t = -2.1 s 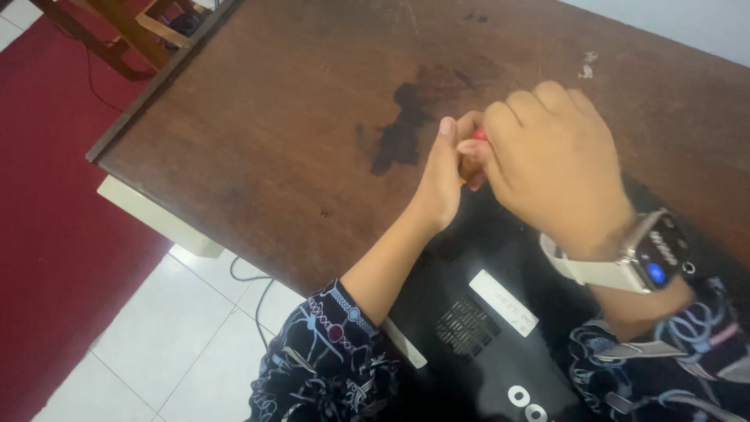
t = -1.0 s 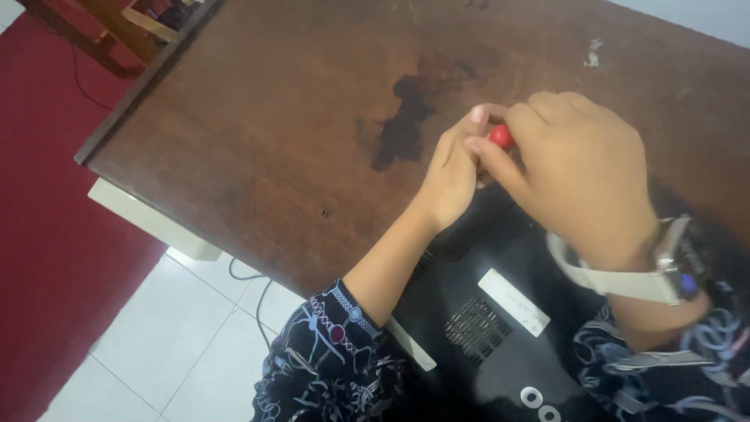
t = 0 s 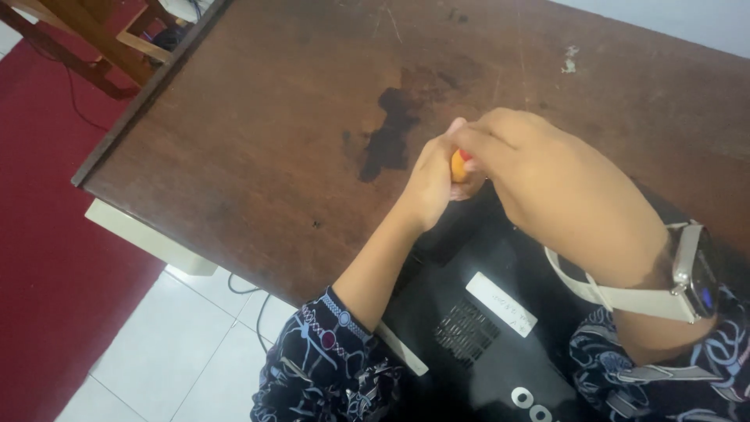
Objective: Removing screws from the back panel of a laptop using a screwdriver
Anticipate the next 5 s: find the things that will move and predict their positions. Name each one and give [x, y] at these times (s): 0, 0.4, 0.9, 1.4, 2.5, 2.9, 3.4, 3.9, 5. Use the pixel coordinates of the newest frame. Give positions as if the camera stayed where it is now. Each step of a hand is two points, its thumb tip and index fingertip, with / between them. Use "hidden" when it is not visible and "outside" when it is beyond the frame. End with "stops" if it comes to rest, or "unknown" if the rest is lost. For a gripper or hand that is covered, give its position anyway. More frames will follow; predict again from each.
yellow screwdriver with red cap: [459, 165] [456, 161] [452, 163] [468, 148] [578, 207] [538, 184] [510, 152] [532, 203] [396, 227]
black Axioo laptop: [548, 322] [548, 322] [548, 322] [548, 322] [554, 305] [575, 303] [580, 282] [638, 281] [598, 281]
left hand: [461, 117]/[462, 169] [447, 113]/[466, 159] [454, 122]/[451, 163] [465, 118]/[467, 161] [416, 286]/[436, 262] [409, 306]/[420, 273] outside/[488, 346] outside/[591, 415] [316, 213]/[318, 207]
right hand: [522, 176]/[456, 131] [451, 118]/[499, 146] [496, 147]/[481, 149] [486, 145]/[473, 107] [656, 206]/[632, 199] [594, 186]/[581, 172] [562, 128]/[540, 134] [580, 173]/[558, 179] [391, 238]/[409, 223]

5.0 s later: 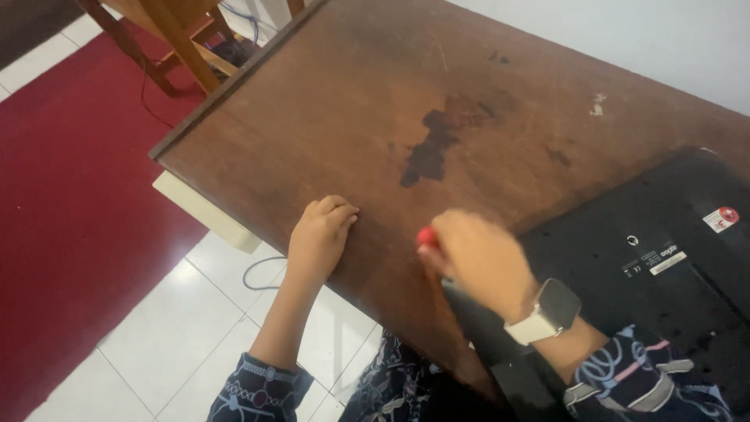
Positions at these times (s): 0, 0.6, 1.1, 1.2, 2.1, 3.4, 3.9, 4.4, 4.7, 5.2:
yellow screwdriver with red cap: [428, 243] [500, 205] [503, 208] [504, 208] [539, 226] [575, 204] [599, 238] [584, 353] outside outside
tiny black screw: hidden hidden hidden hidden [438, 216] hidden hidden hidden [496, 368] [493, 379]
left hand: [353, 221]/[355, 216] [357, 222]/[360, 216] [356, 220]/[357, 219] [357, 217]/[357, 219] [437, 217]/[436, 219] [450, 236]/[453, 238] [407, 229]/[404, 231] [387, 268]/[391, 269] [496, 375]/[504, 374] [487, 368]/[494, 375]
right hand: [422, 252]/[440, 241] [480, 220]/[487, 212] [490, 222]/[487, 225] [490, 219]/[488, 223] [517, 221]/[522, 227] [540, 207]/[562, 200] [587, 226]/[567, 237] [669, 344]/[671, 329] outside/[543, 397] outside/[512, 392]

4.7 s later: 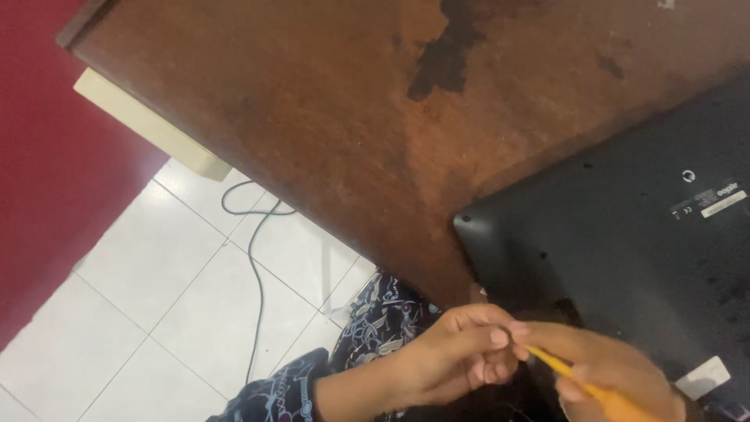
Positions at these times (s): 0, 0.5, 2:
yellow screwdriver with red cap: [592, 390] [569, 399] outside
left hand: [507, 336]/[515, 334] [494, 326]/[501, 332] outside/[573, 420]
right hand: [578, 388]/[559, 364] [549, 393]/[512, 340] outside

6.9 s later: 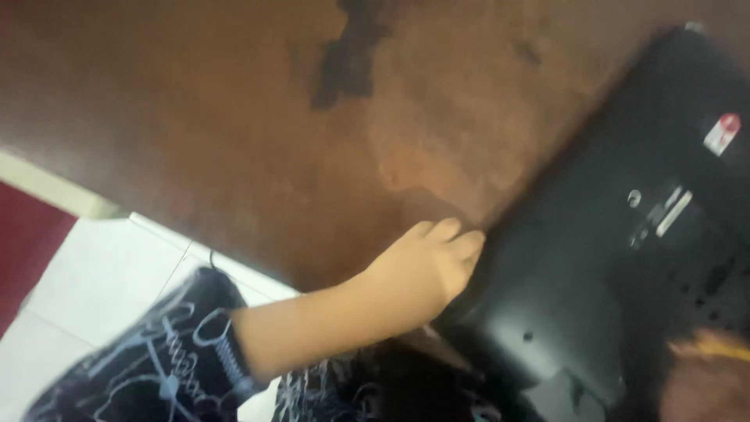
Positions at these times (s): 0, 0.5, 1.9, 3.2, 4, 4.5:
yellow screwdriver with red cap: [709, 347] [611, 300] [536, 296] [525, 293] [528, 298] [531, 281]
left hand: [452, 275]/[470, 259] [436, 294]/[443, 275] [440, 311]/[430, 312] [404, 301]/[390, 293] [511, 327]/[545, 285] [504, 308]/[520, 278]
right hand: [725, 342]/[719, 330] [547, 301]/[522, 294] [491, 288]/[484, 275] [465, 296]/[478, 294] [502, 288]/[495, 272] [489, 276]/[487, 268]

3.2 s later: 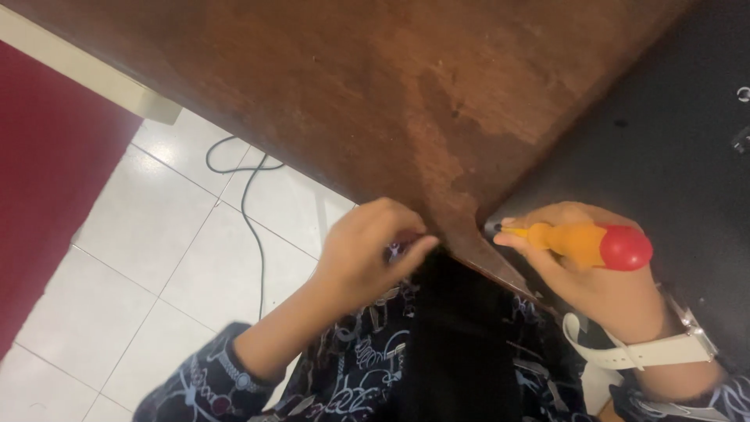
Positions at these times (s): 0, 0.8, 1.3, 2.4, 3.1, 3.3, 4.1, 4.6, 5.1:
yellow screwdriver with red cap: [568, 240] [574, 242] [580, 223] [566, 233] [553, 196] [552, 207] [555, 237] [536, 226] [522, 223]
left hand: [437, 241]/[422, 232] [560, 263]/[609, 212] [553, 243]/[572, 214] [558, 259]/[558, 222] [528, 238]/[526, 205] [527, 232]/[527, 208] [525, 245]/[514, 234] [518, 239]/[524, 233] [515, 225]/[504, 215]
right hand: [500, 242]/[514, 241] [540, 239]/[534, 222] [528, 223]/[526, 215] [515, 234]/[514, 234] [511, 225]/[505, 211] [508, 227]/[515, 205] [539, 300]/[600, 189] [542, 282]/[573, 209] [580, 166]/[617, 226]

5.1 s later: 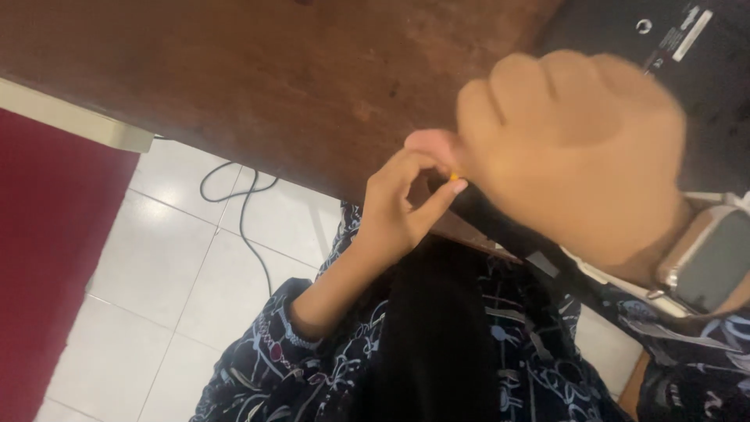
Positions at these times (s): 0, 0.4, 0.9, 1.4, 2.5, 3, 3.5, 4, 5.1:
yellow screwdriver with red cap: [455, 176] [476, 170] [466, 109] [484, 34] [450, 31] [460, 6] [465, 22] [491, 3] outside
black Axioo laptop: [668, 117] [668, 117] [657, 85] [671, 70] stops
left hand: [458, 183]/[447, 176] [451, 181]/[457, 182] [474, 172]/[445, 78] [465, 80]/[451, 52] [328, 66]/[336, 39] [255, 68]/[262, 66] [428, 15]/[428, 24] [575, 274]/[621, 152] outside
right hand: [480, 110]/[520, 155] [515, 157]/[486, 162] [482, 112]/[473, 82] outside/[565, 34] [419, 51]/[482, 29] [436, 33]/outside [492, 25]/outside outside [504, 18]/[469, 31]

